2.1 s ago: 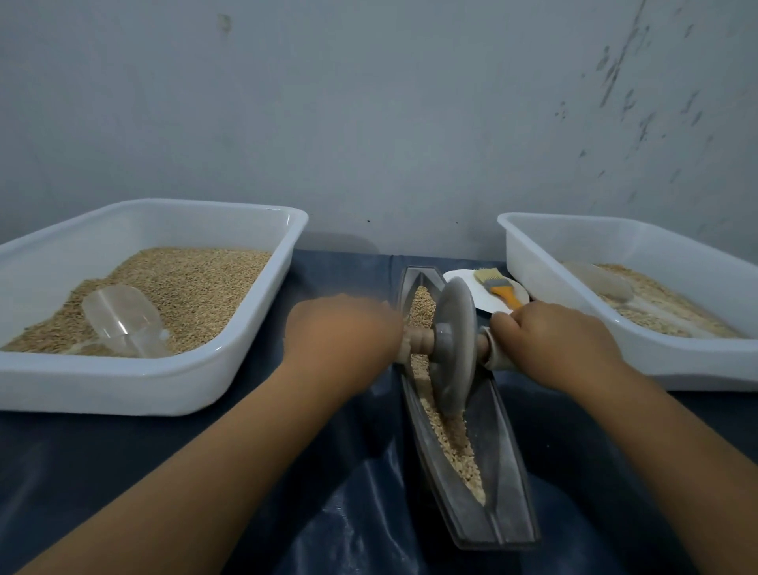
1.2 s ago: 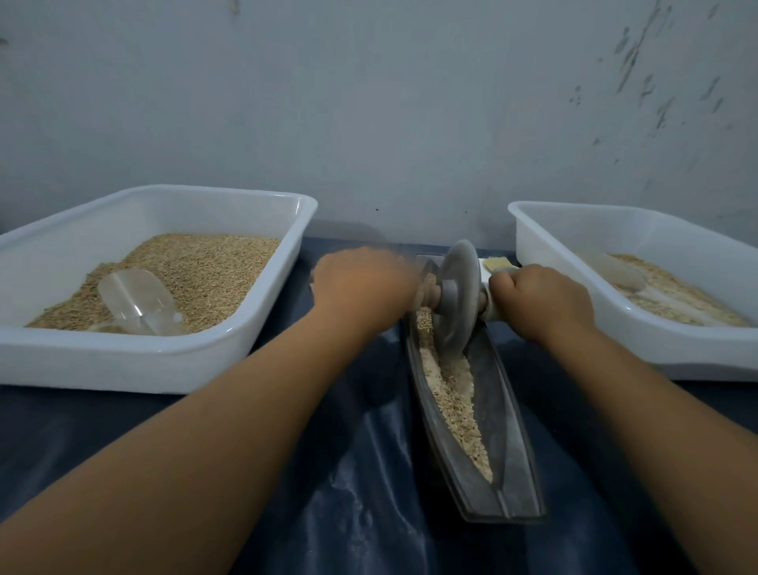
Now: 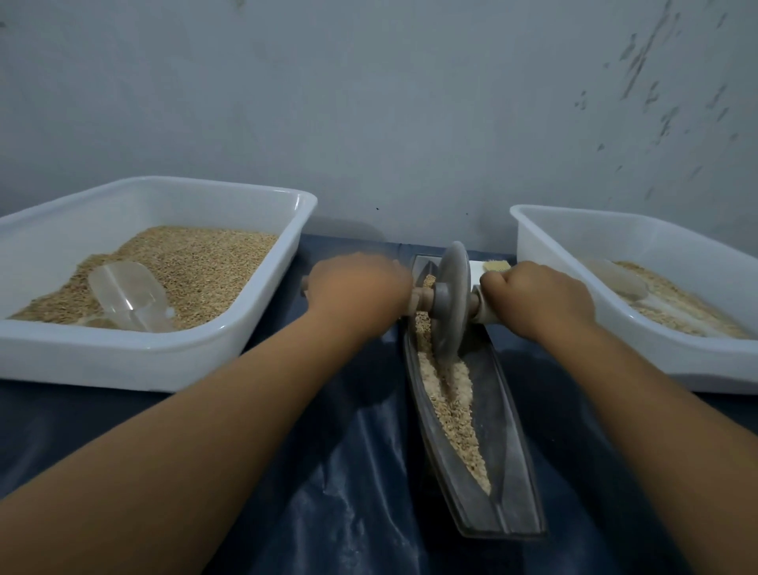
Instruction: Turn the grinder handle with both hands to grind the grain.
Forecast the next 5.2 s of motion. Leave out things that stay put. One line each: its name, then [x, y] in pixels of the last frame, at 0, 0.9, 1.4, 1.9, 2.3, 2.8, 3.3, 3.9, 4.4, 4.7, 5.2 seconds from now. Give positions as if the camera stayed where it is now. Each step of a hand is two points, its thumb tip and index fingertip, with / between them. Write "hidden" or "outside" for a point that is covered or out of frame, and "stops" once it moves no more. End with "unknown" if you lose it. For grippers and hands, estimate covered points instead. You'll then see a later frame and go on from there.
metal grinding wheel with wooden handles: [451, 301] [453, 323] [447, 304] [453, 306] [451, 301] [451, 305] [450, 304] [447, 297] [451, 322] [469, 351] [458, 348]
left hand: [373, 282]/[383, 267] [369, 323]/[374, 315] [382, 289]/[381, 282] [392, 283]/[380, 285] [384, 286]/[386, 272] [381, 285]/[382, 279] [383, 287]/[382, 279] [382, 286]/[379, 282] [372, 317]/[384, 307] [377, 334]/[391, 320] [366, 339]/[374, 330]
right hand: [498, 274]/[511, 297] [505, 291]/[518, 323] [498, 281]/[511, 309] [503, 281]/[507, 313] [497, 273]/[503, 302] [503, 277]/[510, 300] [502, 281]/[510, 307] [496, 273]/[505, 295] [503, 292]/[508, 313] [524, 320]/[534, 358] [518, 305]/[526, 323]

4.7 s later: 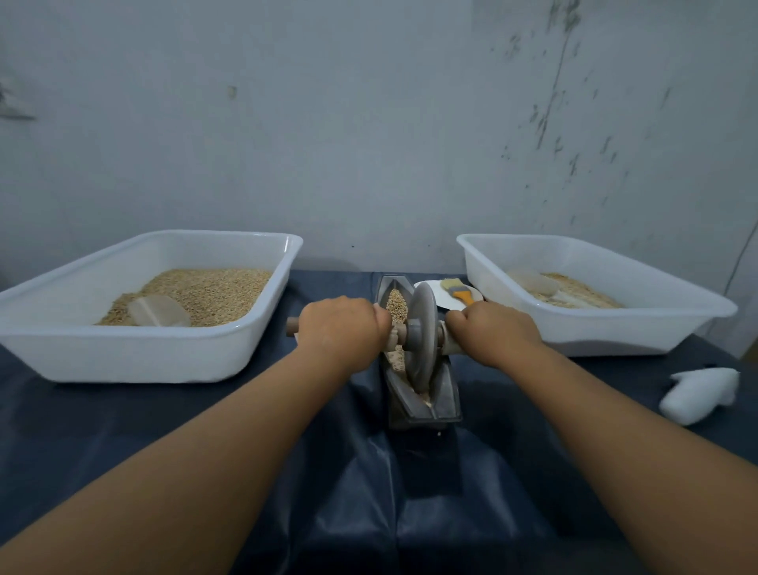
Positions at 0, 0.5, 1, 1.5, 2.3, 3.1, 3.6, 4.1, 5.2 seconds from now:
metal grinding wheel with wooden handles: [420, 334] [414, 334] [410, 316] [419, 339] [417, 334] [414, 324] [416, 327] [412, 338] [418, 340]
left hand: [354, 327]/[364, 317] [346, 333]/[352, 325] [346, 323]/[357, 302] [346, 335]/[360, 314] [350, 327]/[352, 320] [350, 323]/[359, 307] [355, 317]/[357, 312] [343, 333]/[353, 319] [350, 341]/[358, 326]
right hand: [456, 309]/[466, 335] [452, 299]/[462, 315] [443, 293]/[451, 313] [462, 321]/[467, 326] [455, 310]/[461, 318] [443, 297]/[453, 319] [443, 303]/[458, 327] [445, 302]/[459, 319] [450, 309]/[469, 339]

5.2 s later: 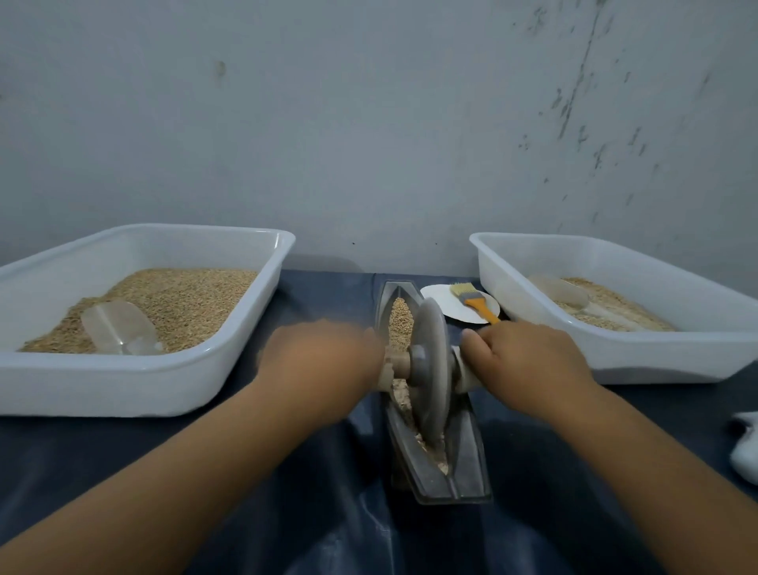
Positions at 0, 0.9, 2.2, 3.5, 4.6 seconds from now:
metal grinding wheel with wooden handles: [429, 368] [421, 351] [414, 319] stops
left hand: [345, 367]/[354, 350] [327, 357]/[337, 323] [328, 323]/[336, 302] [343, 311]/[355, 285] [341, 307]/[353, 279]
right hand: [468, 329]/[493, 368] [465, 315]/[485, 352] [456, 289]/[465, 319] [460, 300]/[468, 325] [460, 296]/[467, 322]

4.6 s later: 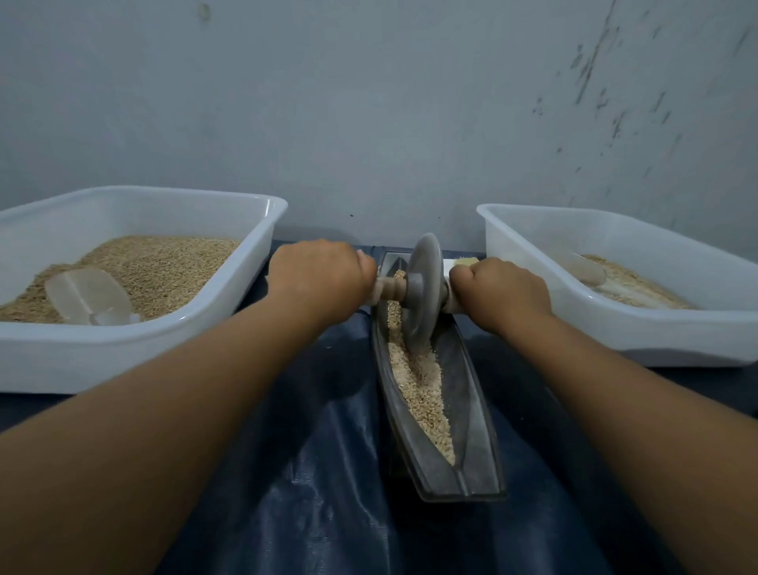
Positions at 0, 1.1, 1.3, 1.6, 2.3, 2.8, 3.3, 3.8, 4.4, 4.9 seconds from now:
metal grinding wheel with wooden handles: [422, 292] [436, 346] [423, 319] [412, 272] [436, 331] [429, 330] [421, 294] [415, 318] [424, 310] [417, 303]
left hand: [336, 279]/[350, 248] [315, 331]/[334, 289] [324, 307]/[337, 275] [334, 266]/[339, 250] [330, 323]/[345, 295] [323, 325]/[332, 303] [336, 281]/[340, 268] [324, 325]/[332, 297] [328, 303]/[337, 282] [331, 305]/[338, 288]
right hand: [468, 269]/[474, 297] [497, 300]/[514, 333] [475, 283]/[483, 310] [451, 242]/[467, 266] [495, 309]/[495, 321] [486, 295]/[494, 320] [475, 275]/[478, 297] [468, 276]/[478, 304] [477, 279]/[482, 312] [467, 275]/[476, 299]

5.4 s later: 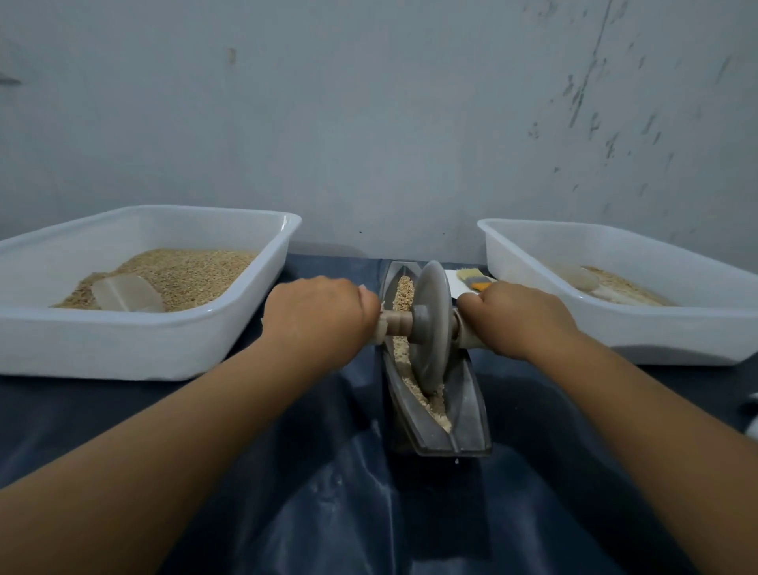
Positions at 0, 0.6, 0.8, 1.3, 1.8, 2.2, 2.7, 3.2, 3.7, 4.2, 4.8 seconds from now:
metal grinding wheel with wooden handles: [430, 326] [419, 294] [415, 308] [424, 335] [407, 286] [422, 312] [427, 316] [416, 296] [435, 338] [418, 287] [421, 316]
left hand: [338, 318]/[352, 287] [342, 289]/[350, 273] [335, 317]/[342, 295] [330, 337]/[341, 307] [338, 293]/[339, 279] [345, 311]/[352, 287] [345, 300]/[353, 277] [343, 293]/[349, 279] [340, 327]/[352, 304] [351, 278]/[354, 268] [340, 319]/[354, 288]
right hand: [473, 294]/[486, 318] [455, 266]/[468, 293] [456, 273]/[468, 299] [468, 289]/[493, 321] [441, 253]/[458, 271] [463, 284]/[476, 313] [466, 283]/[479, 305] [455, 268]/[466, 295] [480, 301]/[499, 327] [451, 261]/[464, 285] [460, 283]/[475, 314]

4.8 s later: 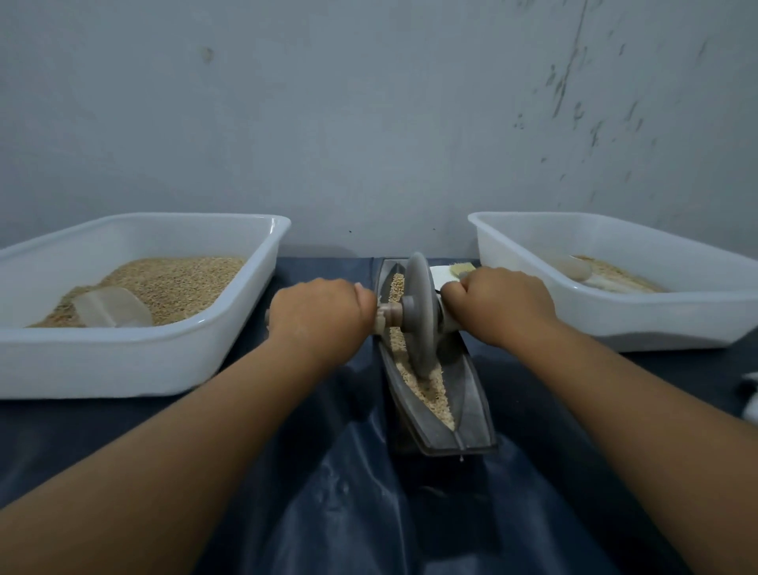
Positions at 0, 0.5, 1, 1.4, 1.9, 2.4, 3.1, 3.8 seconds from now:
metal grinding wheel with wooden handles: [418, 314] [422, 323] [409, 277] [421, 310] [422, 320] [417, 282] [430, 324] [415, 293]
left hand: [336, 322]/[348, 289] [349, 306]/[352, 286] [345, 277]/[348, 266] [343, 306]/[354, 285] [339, 318]/[349, 294] [349, 275]/[357, 266] [354, 308]/[355, 299] [344, 285]/[351, 274]
right hand: [456, 279]/[472, 309] [463, 281]/[477, 309] [438, 250]/[453, 273] [457, 277]/[468, 303] [458, 277]/[475, 307] [447, 258]/[457, 284] [470, 301]/[479, 319] [449, 264]/[461, 288]

